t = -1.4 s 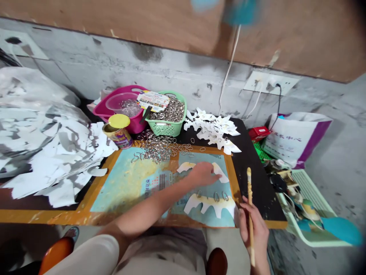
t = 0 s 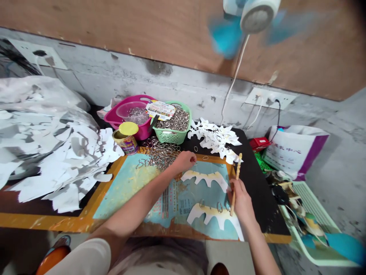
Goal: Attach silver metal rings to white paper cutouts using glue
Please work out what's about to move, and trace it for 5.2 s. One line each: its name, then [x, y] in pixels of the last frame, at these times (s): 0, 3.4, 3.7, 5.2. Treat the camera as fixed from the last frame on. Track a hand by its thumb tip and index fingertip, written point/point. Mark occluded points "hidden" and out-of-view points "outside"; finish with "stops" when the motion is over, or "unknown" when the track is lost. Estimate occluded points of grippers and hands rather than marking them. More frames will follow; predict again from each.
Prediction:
long wooden glue brush: [236, 185] hidden [219, 140] [278, 199]

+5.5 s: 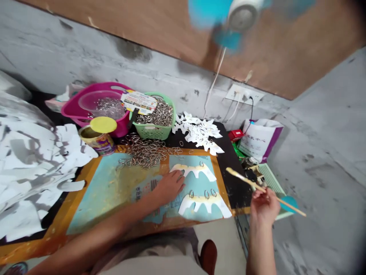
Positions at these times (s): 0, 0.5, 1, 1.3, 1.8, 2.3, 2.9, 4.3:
long wooden glue brush: [265, 192] [253, 206] [238, 191] [237, 191] [250, 198] [255, 204] [254, 203] [246, 211]
silver metal ring: hidden hidden hidden [144, 155] [183, 176] [203, 187] [201, 192] [199, 195]
left hand: [184, 184]/[185, 182] [178, 205]/[180, 205] [142, 158]/[144, 158] [144, 158]/[146, 158] [182, 178]/[184, 179] [198, 189]/[204, 191] [203, 191]/[202, 191] [185, 208]/[184, 212]
right hand: [268, 188]/[264, 191] [247, 201]/[246, 200] [244, 191]/[244, 192] [245, 191]/[245, 193] [250, 195]/[249, 195] [255, 201]/[254, 202] [255, 200]/[254, 201] [238, 207]/[237, 208]

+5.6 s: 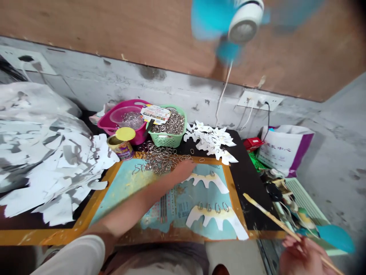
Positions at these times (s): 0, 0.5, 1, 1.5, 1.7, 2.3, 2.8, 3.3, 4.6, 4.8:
long wooden glue brush: [292, 234] [282, 226] [278, 224] [223, 196] [217, 196] [230, 196] [232, 196] [262, 204] [272, 218] [268, 216]
silver metal ring: hidden [192, 165] [191, 168] [191, 173] stops
left hand: [198, 170]/[198, 164] [194, 170]/[192, 168] [195, 169]/[194, 166] [183, 187]/[182, 189] [181, 185]/[182, 188] [182, 186]/[181, 190] [182, 187]/[182, 189] [173, 171]/[178, 172] [204, 172]/[204, 169] [204, 172]/[204, 169]
right hand: [300, 239]/[304, 241] [285, 227]/[288, 228] [281, 223]/[284, 224] [207, 187]/[205, 184] [202, 185]/[199, 184] [213, 186]/[212, 186] [213, 185]/[212, 184] [252, 193]/[252, 191] [258, 201]/[258, 201] [247, 199]/[247, 196]

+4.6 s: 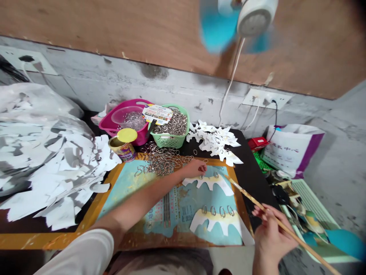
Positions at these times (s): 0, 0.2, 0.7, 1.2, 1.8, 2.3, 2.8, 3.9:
long wooden glue brush: [283, 226] [278, 224] [240, 203] [255, 210] [250, 209] [275, 219] [281, 216] [288, 226]
left hand: [208, 174]/[208, 170] [207, 174]/[207, 170] [203, 169]/[203, 170] [198, 195]/[198, 195] [200, 193]/[198, 196] [199, 194]/[199, 197] [192, 162]/[191, 157] [211, 175]/[211, 170]
right hand: [266, 208]/[267, 207] [255, 205]/[254, 202] [228, 198]/[226, 195] [237, 201]/[235, 197] [235, 201]/[232, 198] [253, 203]/[253, 201] [277, 211]/[280, 208] [278, 214]/[279, 212]

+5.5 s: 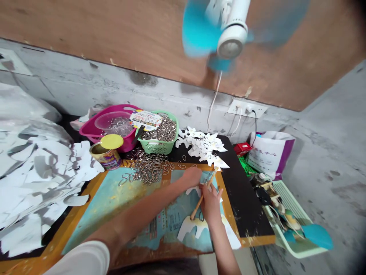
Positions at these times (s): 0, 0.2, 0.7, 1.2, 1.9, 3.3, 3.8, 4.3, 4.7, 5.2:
long wooden glue brush: [204, 194] [204, 192] [213, 191] [230, 169] [93, 139] hidden hidden [174, 196] [152, 206] [131, 237]
white notched paper cutout: hidden hidden hidden hidden hidden outside outside [109, 226] [107, 224] [112, 220]
right hand: [205, 194]/[198, 187] [205, 194]/[197, 187] [208, 189]/[204, 181] [239, 165]/[225, 161] [67, 142]/[92, 151] unknown

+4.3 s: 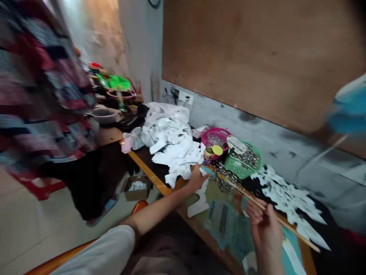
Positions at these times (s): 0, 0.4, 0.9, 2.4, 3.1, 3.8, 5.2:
long wooden glue brush: [266, 211] [240, 205] [224, 213] [251, 220] [250, 209] [251, 221] [272, 193]
left hand: [210, 172]/[206, 163] [205, 195]/[207, 187] [203, 206]/[204, 184] [199, 216]/[202, 183] stops
right hand: [268, 204]/[258, 202] [229, 194]/[227, 193] [215, 198]/[210, 195] [232, 207]/[227, 206] [232, 201]/[227, 207] [235, 208]/[229, 212] [251, 180]/[249, 183]

